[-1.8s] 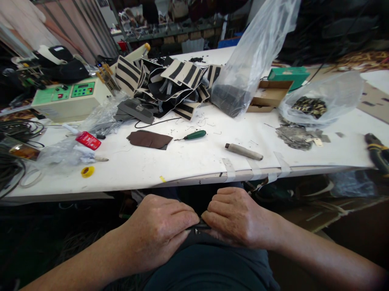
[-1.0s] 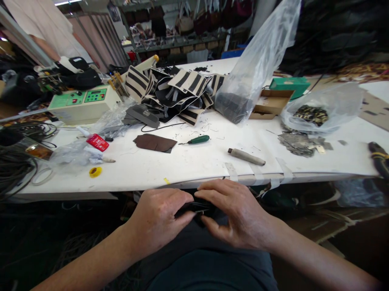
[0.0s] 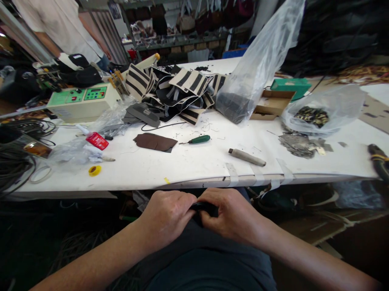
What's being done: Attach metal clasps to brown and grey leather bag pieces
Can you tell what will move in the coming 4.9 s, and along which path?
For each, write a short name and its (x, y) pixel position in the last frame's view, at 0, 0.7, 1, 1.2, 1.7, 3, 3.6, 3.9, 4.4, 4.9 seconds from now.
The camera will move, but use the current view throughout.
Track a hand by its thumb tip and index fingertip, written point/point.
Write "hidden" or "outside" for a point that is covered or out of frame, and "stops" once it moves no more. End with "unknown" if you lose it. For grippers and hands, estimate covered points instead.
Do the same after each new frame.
grey leather piece: (202, 208) (201, 222) (201, 224) (198, 218) (199, 218) (193, 206) (199, 205) (198, 188) (200, 184) (200, 184)
left hand: (193, 208)/(194, 209) (189, 221)/(197, 224) (189, 224)/(198, 226) (191, 217)/(196, 214) (189, 217)/(188, 225) (185, 208)/(189, 188) (202, 203)/(199, 196) (195, 189)/(187, 179) (198, 187)/(204, 180) (195, 190)/(202, 181)
right hand: (205, 212)/(196, 209) (208, 224)/(208, 226) (207, 226)/(208, 230) (205, 220)/(205, 223) (203, 222)/(206, 223) (215, 200)/(205, 200) (209, 196)/(204, 188) (207, 184)/(211, 182) (220, 181)/(220, 183) (303, 142)/(306, 143)

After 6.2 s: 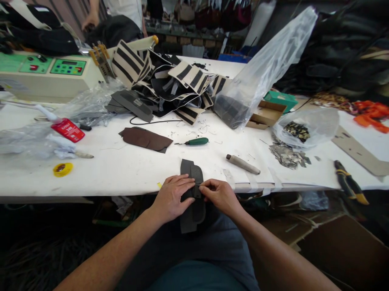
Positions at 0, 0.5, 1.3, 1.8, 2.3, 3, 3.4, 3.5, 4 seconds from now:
tape-wrapped metal rod: (243, 164) (243, 164) (243, 164) (241, 164) (213, 174) (204, 173) (210, 186) (219, 181) (208, 186)
right hand: (200, 188)/(199, 190) (201, 188)/(200, 191) (200, 187)/(200, 184) (232, 162)/(236, 156) (229, 151)/(217, 156) (192, 151)/(200, 163) (202, 174)/(207, 189) (210, 171)/(213, 186) (202, 176)/(207, 191)

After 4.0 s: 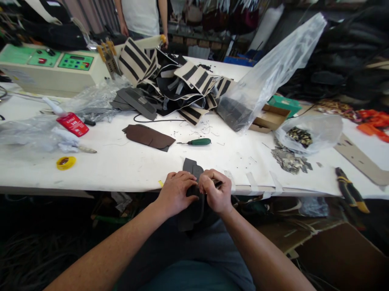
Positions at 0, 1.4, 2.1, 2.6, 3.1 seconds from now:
grey leather piece: (193, 196) (197, 201) (196, 208) (203, 205) (198, 198)
metal clasp: hidden (197, 184) (195, 188) (193, 192) (190, 197)
tape-wrapped metal rod: (210, 185) (212, 165) (210, 178) (204, 184) (258, 163)
left hand: (197, 196)/(198, 185) (195, 189)/(194, 199) (196, 192)/(195, 201) (200, 194)/(201, 202) (188, 202)/(174, 208)
right hand: (206, 175)/(210, 190) (210, 148)/(212, 160) (203, 166)/(206, 180) (189, 180)/(193, 191) (237, 159)/(237, 154)

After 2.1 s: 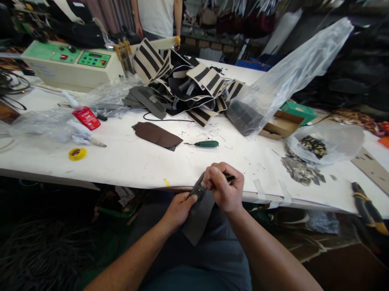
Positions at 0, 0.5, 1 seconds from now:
grey leather piece: (199, 210) (207, 208) (203, 200)
metal clasp: (199, 190) (197, 194) (195, 198)
tape-wrapped metal rod: (218, 181) (208, 186) (265, 169)
left hand: (200, 195)/(198, 203) (205, 197)/(204, 205) (193, 203)/(178, 209)
right hand: (211, 169)/(213, 183) (195, 182)/(198, 192) (245, 164)/(245, 159)

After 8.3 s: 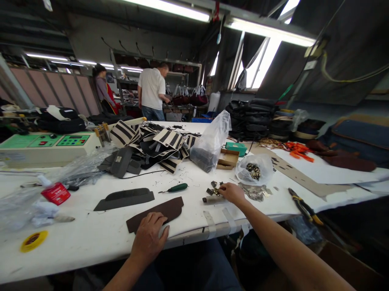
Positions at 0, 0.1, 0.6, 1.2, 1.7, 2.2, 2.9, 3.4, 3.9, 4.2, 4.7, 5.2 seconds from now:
brass clasp: hidden hidden (191, 212) (165, 245) (169, 248) (169, 243) (169, 254) (164, 265) (167, 283) outside (173, 273) (170, 269)
left hand: (166, 226)/(168, 220) (166, 226)/(168, 220) (175, 229)/(173, 219) (164, 258)/(156, 243) (165, 257)/(165, 246) (162, 251)/(166, 244) (163, 250)/(167, 242) (162, 259)/(164, 252) (164, 272)/(166, 276) (162, 285)/(165, 289) (161, 287)/(165, 273) (164, 281)/(166, 286)
right hand: (218, 188)/(222, 190) (217, 187)/(221, 190) (196, 207)/(195, 214) (173, 236)/(172, 244) (174, 244)/(168, 254) (177, 247)/(173, 244) (168, 259)/(170, 260) (165, 273)/(164, 269) outside/(166, 290) outside (175, 283)/(176, 281) (170, 278)/(174, 278)

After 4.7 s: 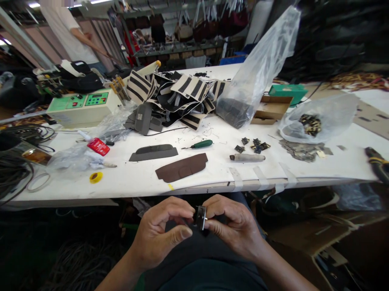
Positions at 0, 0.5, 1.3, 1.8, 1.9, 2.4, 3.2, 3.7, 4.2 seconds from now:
brown leather piece: (182, 167) (182, 167) (181, 178) (181, 181) (182, 181) (194, 184) (195, 210) (200, 210) (202, 210)
brass clasp: (201, 218) (197, 214) (203, 197) (208, 200) (207, 201) (214, 196) (207, 207) (211, 208) (211, 208)
left hand: (189, 227)/(193, 217) (191, 222)/(194, 226) (182, 174)/(174, 170) (179, 175)/(197, 171) (180, 175)/(195, 171) (194, 181)/(197, 179) (198, 212)/(206, 200) (202, 213)/(217, 205) (203, 216)/(213, 216)
right hand: (203, 227)/(204, 226) (197, 221)/(201, 223) (203, 197)/(207, 202) (208, 202)/(213, 209) (208, 203)/(212, 209) (216, 198)/(219, 204) (209, 208)/(211, 213) (213, 209)/(215, 214) (211, 212)/(215, 218)

